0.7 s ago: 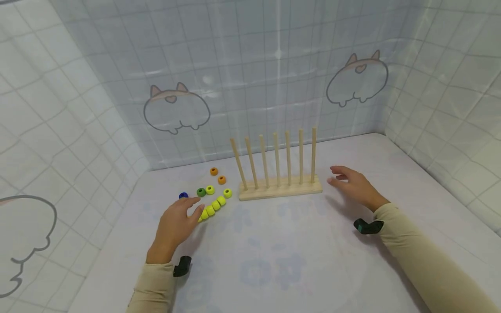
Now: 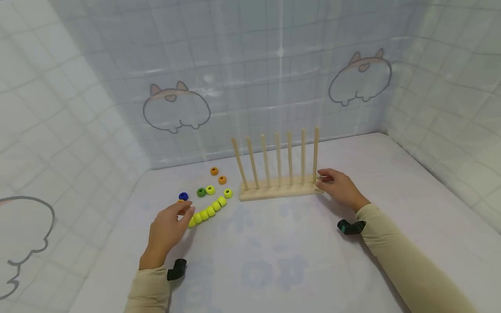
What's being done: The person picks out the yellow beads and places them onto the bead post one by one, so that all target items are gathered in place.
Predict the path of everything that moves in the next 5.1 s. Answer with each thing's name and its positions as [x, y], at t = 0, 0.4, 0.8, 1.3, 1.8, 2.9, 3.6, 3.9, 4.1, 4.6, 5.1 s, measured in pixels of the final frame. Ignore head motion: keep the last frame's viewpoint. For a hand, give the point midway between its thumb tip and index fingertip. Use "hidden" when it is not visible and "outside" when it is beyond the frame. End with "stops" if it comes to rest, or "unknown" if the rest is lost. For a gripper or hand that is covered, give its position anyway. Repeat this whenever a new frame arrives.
yellow bead: [192, 223] [192, 223] [192, 223] [191, 221] [191, 221] [184, 215] [184, 210] [181, 208] [182, 205] [187, 197] [195, 189]
left hand: [184, 207] [177, 210] [178, 213] [181, 219] [184, 221] [176, 214] [176, 210] [174, 208] [174, 205] [178, 196] [186, 187]

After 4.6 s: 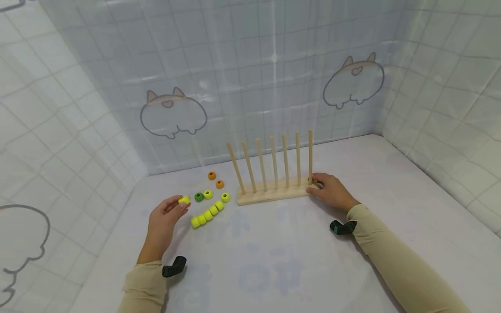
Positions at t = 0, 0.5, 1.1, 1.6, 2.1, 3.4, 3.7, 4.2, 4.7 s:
yellow bead: [185, 201] [192, 193] [198, 185] [208, 173] [213, 166] [219, 148] [222, 144] [224, 141] [225, 139]
left hand: [176, 200] [184, 191] [190, 182] [202, 172] [205, 166] [213, 146] [216, 144] [216, 139] [218, 137]

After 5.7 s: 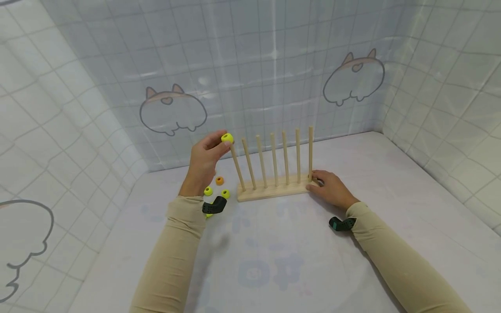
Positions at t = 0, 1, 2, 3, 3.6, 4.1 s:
yellow bead: [227, 138] [228, 140] [228, 143] [243, 188] stops
left hand: [220, 137] [223, 139] [223, 141] [224, 142] [215, 156] [196, 172]

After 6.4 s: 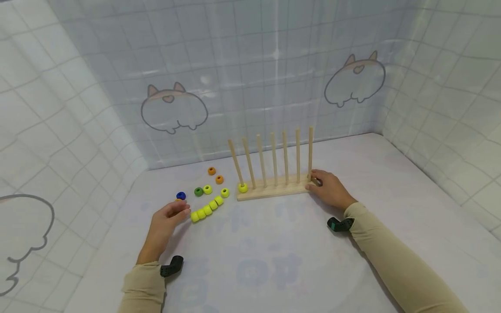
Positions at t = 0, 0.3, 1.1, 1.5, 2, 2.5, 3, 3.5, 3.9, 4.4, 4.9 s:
yellow bead: [195, 217] [195, 217] [194, 215] [195, 215] [194, 214] [193, 214] [192, 213] [190, 211] [188, 209] [189, 205] [195, 197]
left hand: [179, 206] [180, 208] [185, 213] [187, 215] [187, 215] [186, 211] [184, 210] [182, 209] [179, 207] [181, 204] [186, 196]

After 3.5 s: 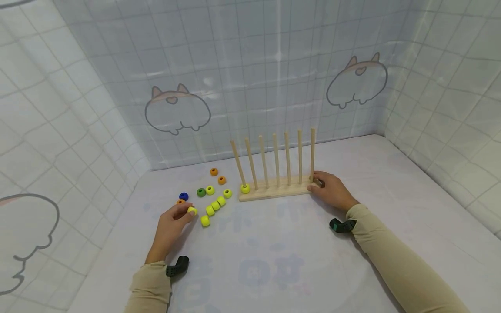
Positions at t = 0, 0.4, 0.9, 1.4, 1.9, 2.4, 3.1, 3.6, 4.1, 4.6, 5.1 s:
yellow bead: [193, 211] [190, 209] [191, 205] [197, 198] [200, 187] [205, 185] [213, 176] [219, 173] [223, 170] [226, 170] [226, 166]
left hand: [184, 209] [181, 208] [183, 204] [189, 196] [192, 185] [197, 183] [207, 174] [211, 172] [215, 170] [219, 169] [219, 165]

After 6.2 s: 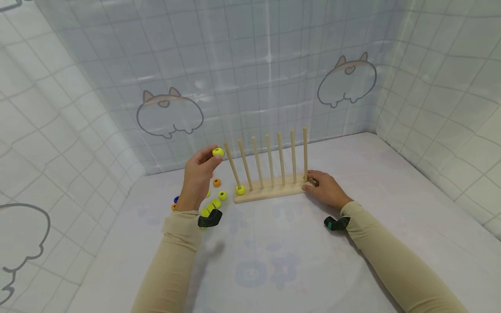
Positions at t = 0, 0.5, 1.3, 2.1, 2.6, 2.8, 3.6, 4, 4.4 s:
yellow bead: [218, 152] [216, 148] [217, 141] [223, 139] [224, 141] stops
left hand: [211, 151] [208, 146] [209, 139] [216, 137] [217, 139] stops

